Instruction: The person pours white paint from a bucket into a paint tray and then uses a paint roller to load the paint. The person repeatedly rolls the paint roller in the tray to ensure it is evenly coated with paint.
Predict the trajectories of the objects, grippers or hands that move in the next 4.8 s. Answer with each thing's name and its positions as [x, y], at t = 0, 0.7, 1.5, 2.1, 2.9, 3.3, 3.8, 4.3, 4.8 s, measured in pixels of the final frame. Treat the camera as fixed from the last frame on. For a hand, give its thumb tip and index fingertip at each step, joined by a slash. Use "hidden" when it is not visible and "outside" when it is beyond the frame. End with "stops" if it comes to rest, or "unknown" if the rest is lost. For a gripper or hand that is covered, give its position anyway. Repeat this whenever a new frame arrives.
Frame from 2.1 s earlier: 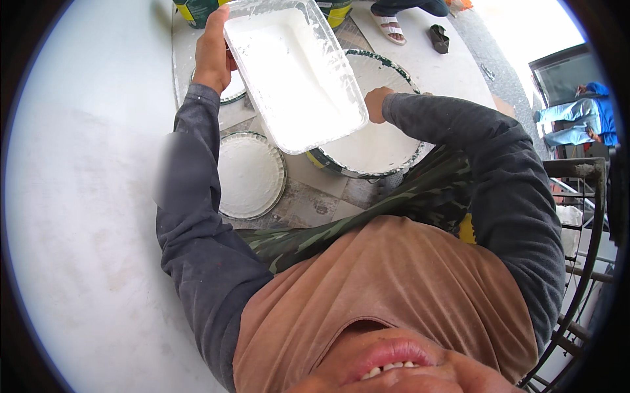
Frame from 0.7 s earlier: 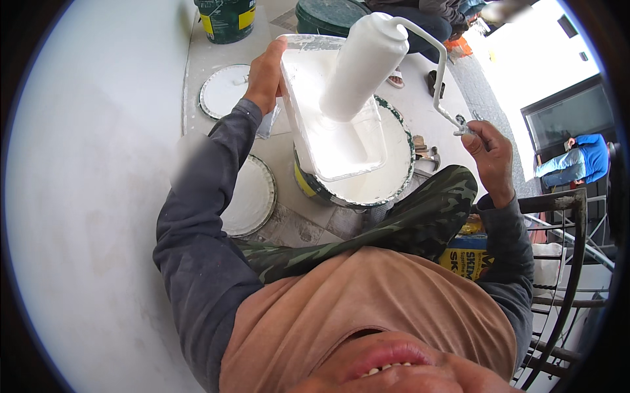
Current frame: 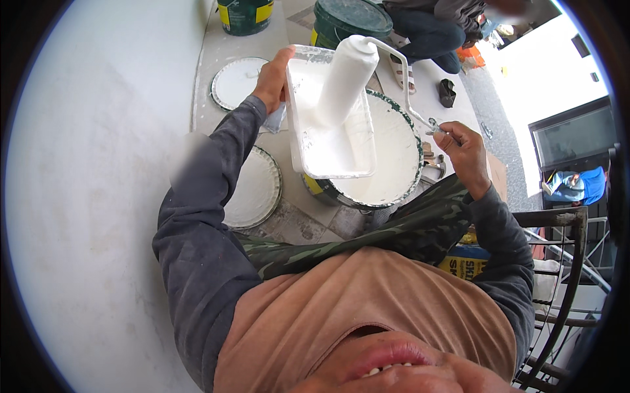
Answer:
white paint roller: [350, 75] [338, 72] [337, 66] [375, 51] [381, 61] [382, 63] [384, 67] [376, 70] [377, 71]
right hand: [436, 134]/[439, 131] [420, 135]/[427, 132] [415, 131]/[425, 131] [440, 139]/[445, 138] [428, 156]/[428, 158] [428, 156]/[425, 161] [423, 160]/[419, 167] [429, 160]/[427, 164] [428, 161]/[427, 162]

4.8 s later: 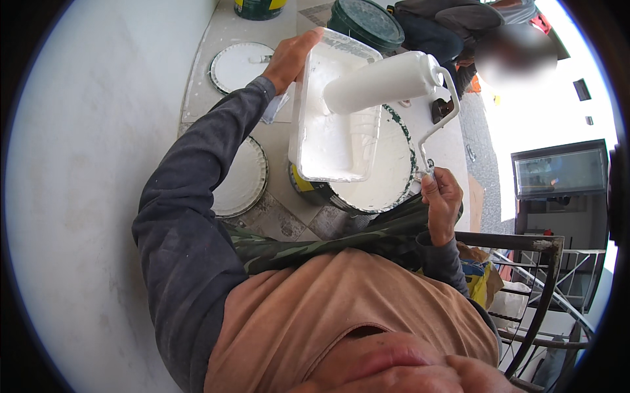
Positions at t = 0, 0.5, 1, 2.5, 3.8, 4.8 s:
white paint roller: [392, 81] [395, 78] [411, 67] [435, 68] [408, 73] [430, 99]
left hand: [318, 32]/[323, 49] [317, 33]/[322, 48] [315, 32]/[321, 48] [319, 33]/[324, 47] [313, 33]/[318, 50] [296, 36]/[306, 48]
right hand: [425, 175]/[423, 175] [428, 175]/[426, 172] [438, 166]/[436, 165] [452, 168]/[451, 164] [453, 168]/[448, 171] [478, 175]/[474, 181]

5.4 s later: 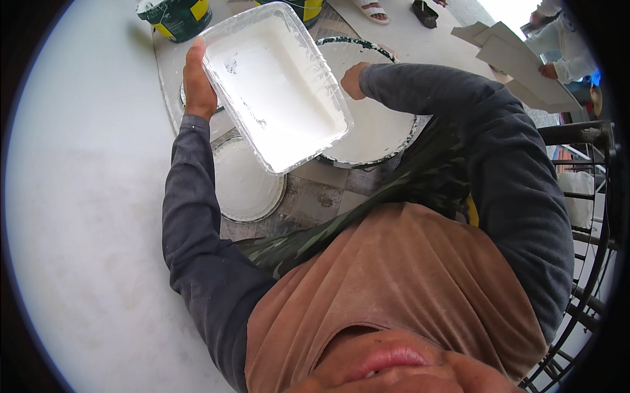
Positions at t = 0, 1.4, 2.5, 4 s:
white paint roller: hidden [341, 8] [300, 6] [330, 5]
left hand: [197, 46]/[214, 36] [205, 40]/[230, 43] [207, 35]/[232, 35] [209, 31]/[232, 33]
right hand: [356, 93]/[354, 91] [450, 83]/[452, 92] [395, 89]/[407, 79] [404, 84]/[418, 72]

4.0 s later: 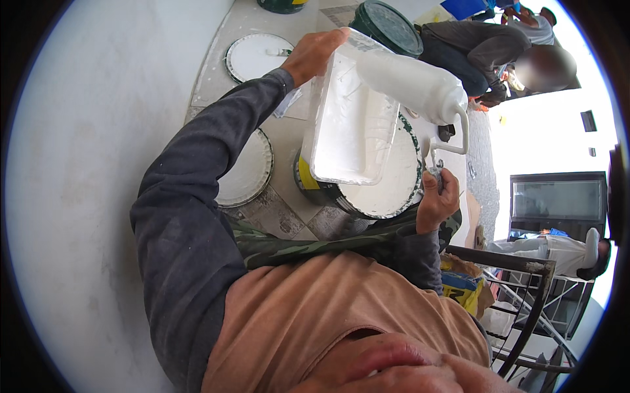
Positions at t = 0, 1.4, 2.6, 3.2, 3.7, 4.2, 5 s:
white paint roller: [419, 88] [428, 102] [425, 92] [425, 88] [427, 77] stops
right hand: [425, 172]/[438, 171] [435, 176]/[449, 173] [432, 178]/[443, 175] [433, 177]/[445, 174] [439, 175]/[447, 172] [437, 176]/[445, 173] [434, 178]/[440, 176]

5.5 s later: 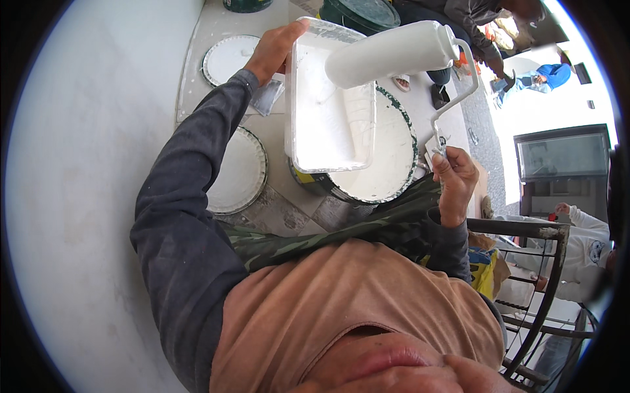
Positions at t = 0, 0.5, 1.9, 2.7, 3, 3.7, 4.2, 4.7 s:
white paint roller: [400, 52] [386, 51] [394, 36] [403, 45] [405, 40] [400, 38] [405, 44] [404, 49]
right hand: [437, 153]/[438, 152] [444, 145]/[443, 149] [444, 136]/[440, 141] [457, 138]/[448, 146] [460, 137]/[452, 143] [455, 139]/[450, 142] [463, 145]/[459, 146] [464, 151]/[462, 150]

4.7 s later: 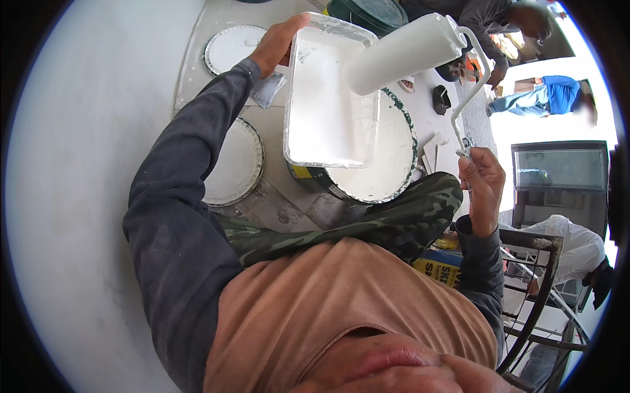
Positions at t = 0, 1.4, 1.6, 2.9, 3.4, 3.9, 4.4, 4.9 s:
clear plastic paint tray: [332, 91] [307, 92] [313, 94] [322, 97] [330, 98] [332, 92] stops
white paint roller: [413, 51] hidden hidden [462, 86] [387, 49] [401, 49] [415, 32] [399, 35]
left hand: [305, 16]/[312, 30] [277, 14]/[295, 26] [285, 14]/[303, 27] [289, 20]/[300, 32] [301, 16]/[307, 29] [308, 18]/[309, 34] [304, 22]/[305, 38] [301, 26]/[303, 40]
right hand: [465, 157]/[464, 156] [359, 151]/[359, 149] [354, 148]/[358, 150] [512, 178]/[504, 186] [437, 154]/[437, 155] [434, 155]/[432, 156] [439, 141]/[434, 143] [431, 140]/[427, 144]

